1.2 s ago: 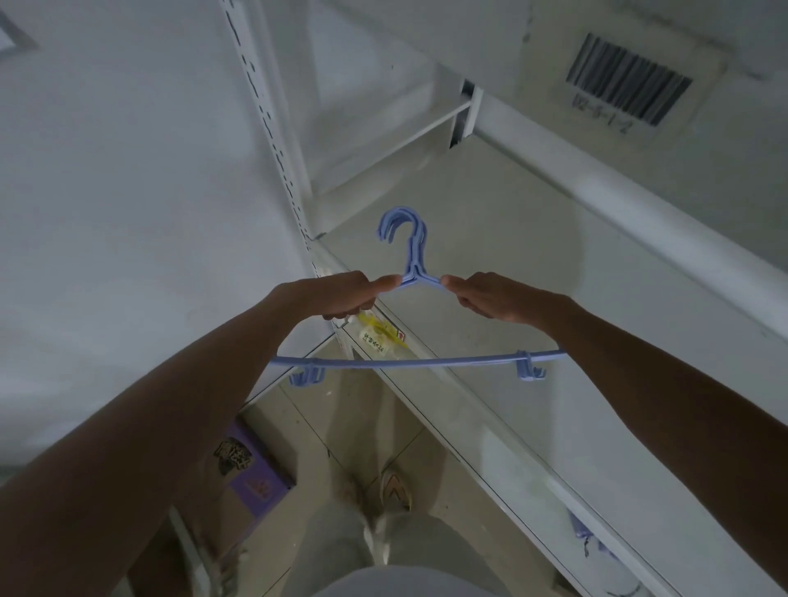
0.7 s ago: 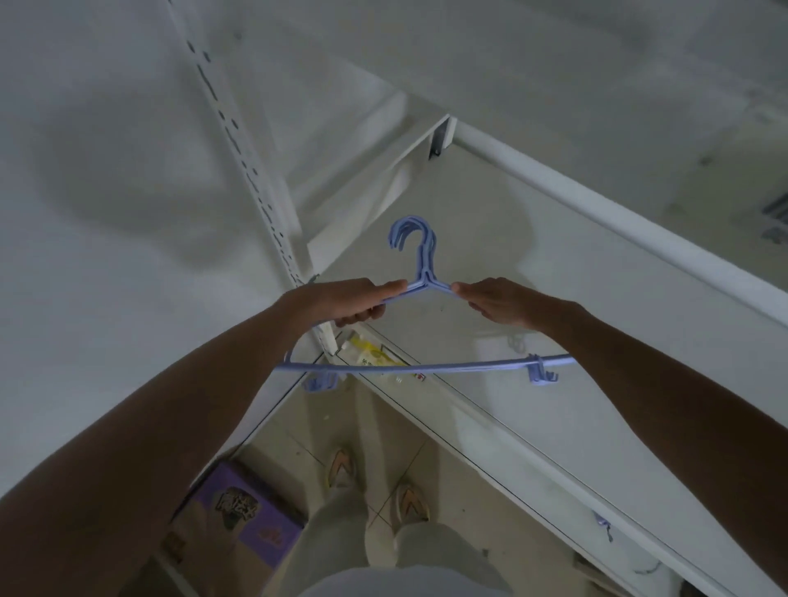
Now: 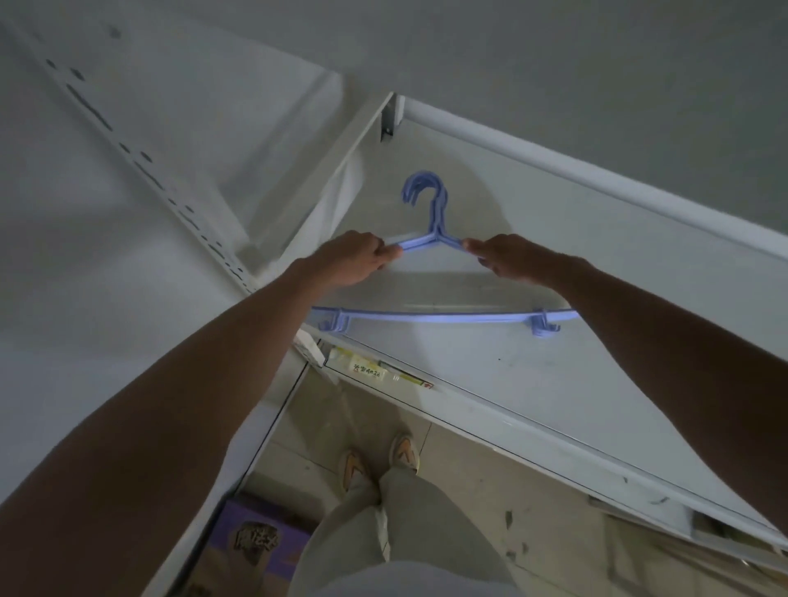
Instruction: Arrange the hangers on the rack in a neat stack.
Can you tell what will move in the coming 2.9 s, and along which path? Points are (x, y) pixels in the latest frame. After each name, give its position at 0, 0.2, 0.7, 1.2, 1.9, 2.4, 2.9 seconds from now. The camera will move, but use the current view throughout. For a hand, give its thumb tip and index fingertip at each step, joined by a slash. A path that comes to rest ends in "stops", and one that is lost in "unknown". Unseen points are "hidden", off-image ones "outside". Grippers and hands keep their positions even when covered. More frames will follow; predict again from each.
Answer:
bunch of blue plastic hangers: (437, 271) (429, 256) (416, 235) stops
left hand: (401, 247)/(372, 270) (386, 237)/(364, 251) (367, 224)/(353, 221) (355, 225)/(346, 220) (357, 227)/(346, 227) (362, 231)/(353, 232) (364, 224)/(344, 236)
right hand: (461, 240)/(499, 262) (454, 225)/(473, 251) (448, 202)/(461, 218) (446, 207)/(466, 207) (464, 215)/(473, 215) (457, 214)/(461, 211) (452, 208)/(469, 214)

